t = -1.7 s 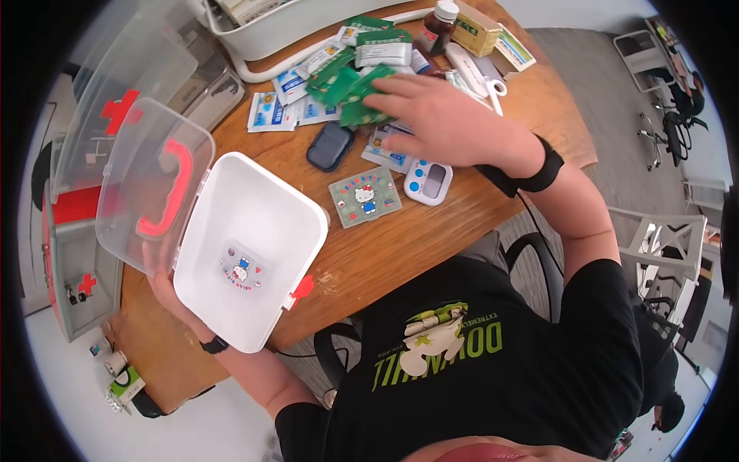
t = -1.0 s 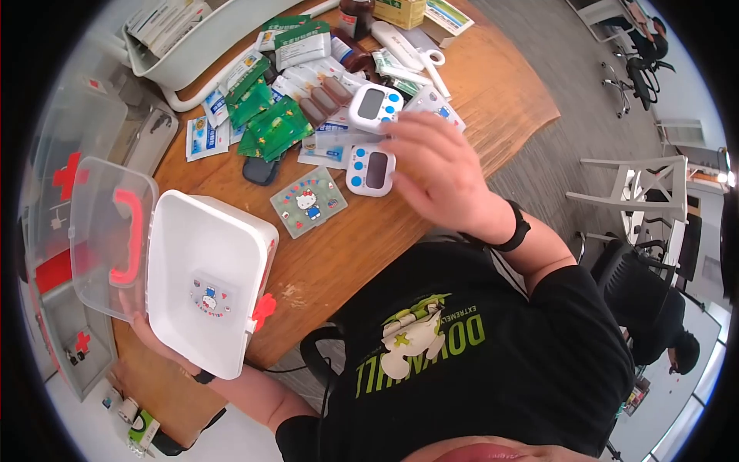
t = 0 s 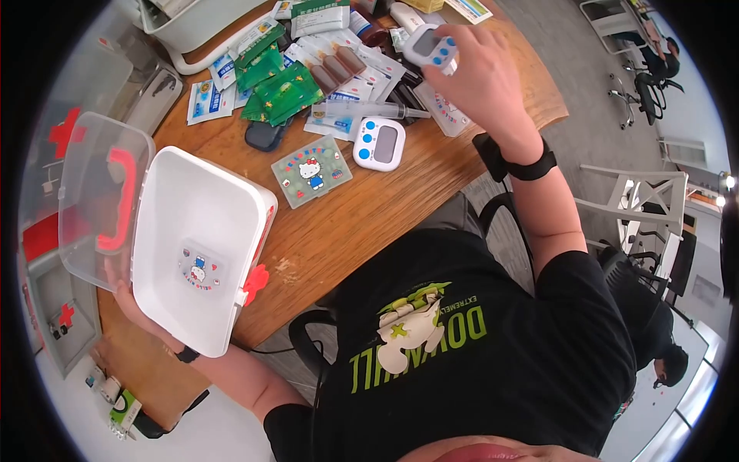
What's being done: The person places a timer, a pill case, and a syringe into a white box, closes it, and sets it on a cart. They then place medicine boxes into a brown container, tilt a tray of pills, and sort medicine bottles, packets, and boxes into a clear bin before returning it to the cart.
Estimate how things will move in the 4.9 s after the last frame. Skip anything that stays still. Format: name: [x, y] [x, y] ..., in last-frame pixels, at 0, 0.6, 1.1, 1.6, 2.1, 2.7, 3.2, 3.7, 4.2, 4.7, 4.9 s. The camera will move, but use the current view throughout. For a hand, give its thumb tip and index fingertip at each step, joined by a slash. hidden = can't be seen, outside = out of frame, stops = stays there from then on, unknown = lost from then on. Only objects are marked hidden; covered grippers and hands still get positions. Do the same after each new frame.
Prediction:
white first-aid box with clear lid and red handle: [202, 248] [198, 251] [203, 246] [203, 246] [203, 245] [203, 244] [206, 243] [210, 259] [203, 269] stops
white timer with blue buttons: [431, 47] [479, 62] stops
clear Hello Kitty pill case: [443, 107] [443, 107] [457, 111] [462, 140] [453, 151] [445, 151] [443, 151] [338, 147] [205, 271] [204, 266] [204, 265]
left hand: [120, 282]/[117, 250] [119, 284]/[111, 248] [165, 303]/[121, 270] [148, 291]/[117, 267] [136, 292]/[116, 264] [129, 285]/[121, 258] [137, 275]/[127, 252] [115, 270]/[109, 246] [120, 275]/[112, 258] stops
right hand: [434, 64]/[441, 33] [481, 72]/[489, 55] [470, 136]/[454, 87] [472, 170]/[480, 112] [465, 172]/[481, 129] [459, 174]/[481, 157] [464, 175]/[454, 145] [408, 167]/[365, 117] [228, 275]/[193, 278] [214, 279]/[186, 279] [214, 283]/[186, 278]

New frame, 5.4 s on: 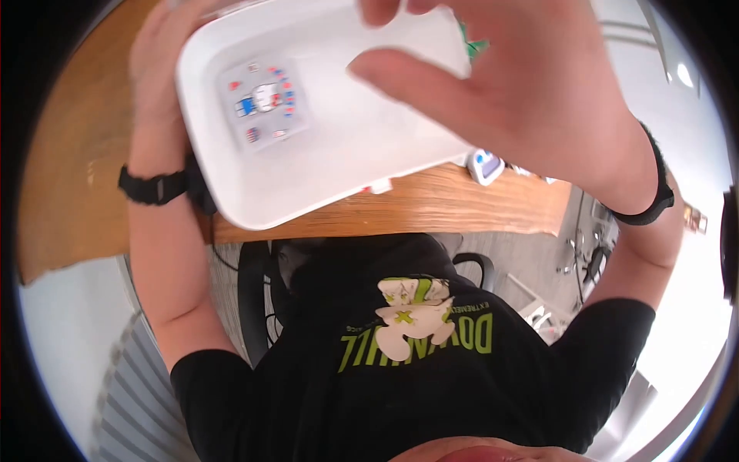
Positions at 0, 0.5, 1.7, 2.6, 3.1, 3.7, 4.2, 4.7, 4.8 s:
white first-aid box with clear lid and red handle: [318, 110] [315, 106] [317, 102] [316, 96] [333, 93] [341, 91] [357, 91] [379, 84] [330, 98]
green Hello Kitty pill case: hidden [462, 142] [262, 96] [269, 108] stops
thin translucent white tube: [542, 158] [542, 158] [542, 158] [542, 158] [542, 158] [548, 147] [544, 134] [565, 132] [582, 136]
left hand: [201, 10]/outside [190, 8]/outside outside outside outside outside outside outside outside
right hand: [390, 47]/[395, 5] [462, 161]/[476, 135] [270, 127]/[300, 96] [559, 162]/[561, 152] [553, 170]/[559, 164] [543, 158]/[544, 164] [541, 147]/[541, 154] [559, 145]/[561, 150] [570, 151]/[572, 155]

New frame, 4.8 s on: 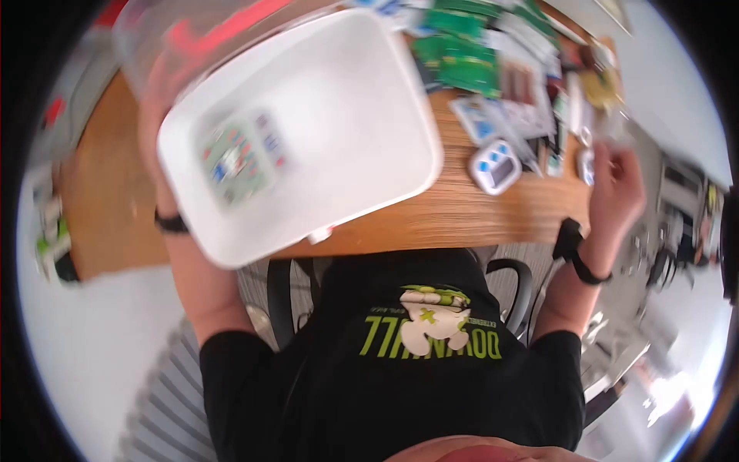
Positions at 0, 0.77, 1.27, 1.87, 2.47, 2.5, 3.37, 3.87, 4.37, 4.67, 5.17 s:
white first-aid box with clear lid and red handle: [298, 134] [290, 151] [301, 144] [297, 139] [299, 132] [299, 132] [290, 133] [297, 134] [286, 151] [290, 149] [307, 140]
white timer with blue buttons: [587, 166] [587, 166] [587, 166] [587, 166] [588, 166] [588, 166] [589, 166] [598, 163] [343, 99] [333, 124] [319, 127]
clear plastic syringe: [514, 139] hidden hidden [506, 133] [417, 160] [392, 166] [317, 171] stops
thin translucent white tube: [612, 125] [301, 198] hidden hidden hidden hidden hidden hidden hidden hidden hidden
left hand: [165, 81]/[189, 46] [157, 88]/[179, 44] [158, 80]/[183, 42] [152, 94]/[179, 60] [155, 85]/[178, 49] [155, 85]/[178, 50] [165, 78]/[200, 41] [154, 88]/[180, 50] [151, 89]/[175, 46] [158, 91]/[172, 55] [159, 85]/[188, 51]
right hand: [599, 145]/[602, 150] [337, 194]/[313, 189] [389, 128]/[354, 111] [536, 168]/[543, 158] [489, 185]/[490, 167] [471, 187]/[468, 168] [583, 175]/[594, 165] [587, 173]/[600, 165] [372, 126]/[327, 109] [351, 137]/[323, 122] [462, 84]/[442, 44]

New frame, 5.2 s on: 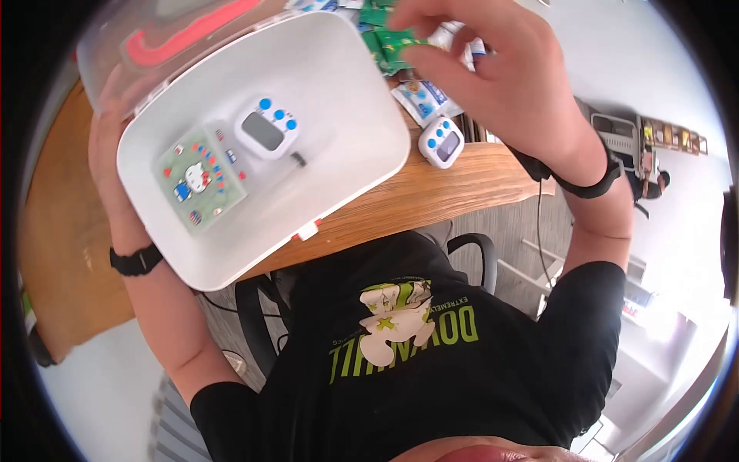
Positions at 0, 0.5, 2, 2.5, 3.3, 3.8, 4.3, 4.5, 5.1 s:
white timer with blue buttons: [441, 142] [438, 141] [254, 128] stops
left hand: [113, 98]/[137, 67] [113, 100]/[141, 67] [116, 98]/[135, 72] [125, 102]/[140, 71] [133, 78]/[187, 27] [172, 46]/[215, 17] [197, 70]/[235, 42] [150, 67]/[195, 33] [199, 62]/[230, 41]
right hand: [421, 59]/[403, 27] [438, 164]/[449, 139] [300, 126]/[302, 127] [497, 90]/[497, 80] [439, 134]/[432, 124] [446, 130]/[431, 130] [434, 132]/[425, 125] stops

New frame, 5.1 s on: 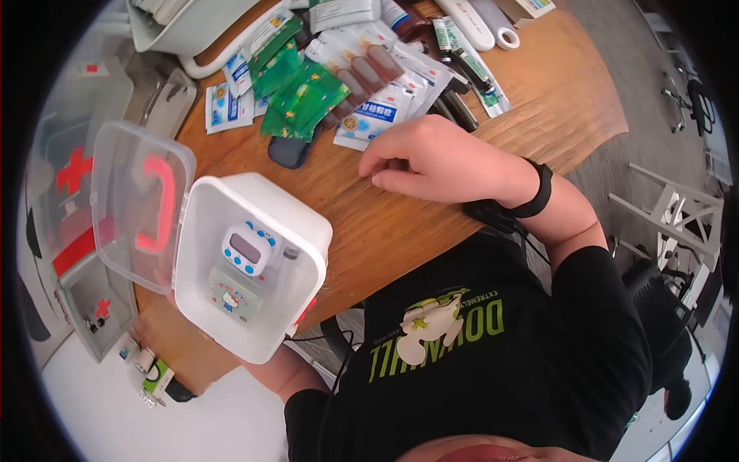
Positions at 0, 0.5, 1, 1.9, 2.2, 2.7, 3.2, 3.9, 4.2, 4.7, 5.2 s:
white first-aid box with clear lid and red handle: [251, 266] [270, 242] [285, 240] [252, 257] [248, 259] [251, 257] [255, 254] [261, 253] [264, 256] [270, 254] [261, 265]
dark blue pill case: [290, 150] [290, 150] [290, 150] [290, 150] [290, 150] [290, 150] [288, 151] [239, 141] [248, 244] [266, 219] [266, 232]
green medicine packets: [303, 100] [303, 100] [303, 100] [303, 100] [303, 100] [285, 113] stops
left hand: [175, 255]/[184, 210] [156, 276]/[162, 239] [157, 283]/[164, 242] [144, 304]/[151, 240] [144, 307]/[149, 237] [145, 304]/[148, 237] [146, 305]/[149, 240] [148, 297]/[148, 244] [151, 300]/[148, 248] [149, 287]/[152, 263] [143, 302]/[141, 272]
right hand: [382, 176]/[374, 168] [380, 171]/[365, 164] [380, 165]/[366, 157] [379, 174]/[367, 164] [378, 182]/[370, 172] [335, 156]/[303, 148] [291, 152]/[263, 142] [208, 172]/[215, 157] [252, 267]/[221, 247] [278, 238]/[264, 220] [280, 247]/[271, 253]

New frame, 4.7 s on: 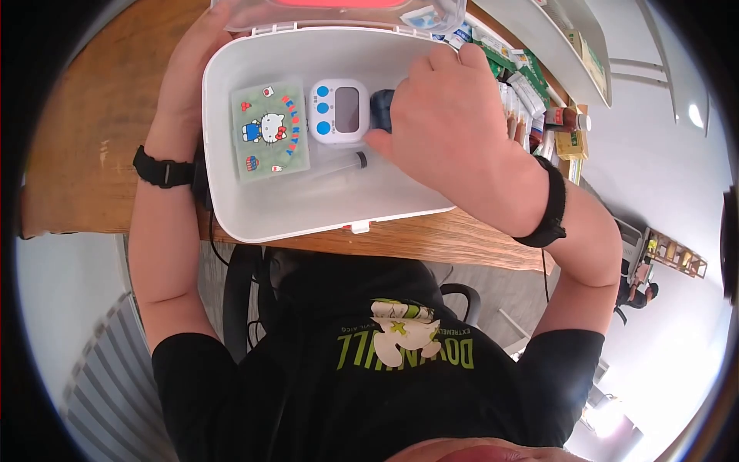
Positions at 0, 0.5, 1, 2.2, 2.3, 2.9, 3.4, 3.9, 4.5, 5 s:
white first-aid box with clear lid and red handle: [329, 134] [327, 132] [329, 132] [321, 107] [325, 112] [419, 154] [408, 158] [410, 177] [390, 166] [384, 156]
left hand: outside outside outside [220, 67]/[228, 1] [237, 71]/[235, 7] [339, 294]/[284, 191] [356, 257]/[376, 210] [385, 259]/[377, 220] [374, 238]/[371, 207] [377, 213]/[371, 185]
right hand: [395, 134]/[426, 115] [426, 145]/[411, 138] [438, 133]/[424, 125] [487, 214]/[509, 178] [483, 213]/[503, 178] [449, 227]/[450, 198] [396, 266]/[373, 244] [402, 253]/[384, 237] [396, 238]/[388, 211] [439, 186]/[487, 151]

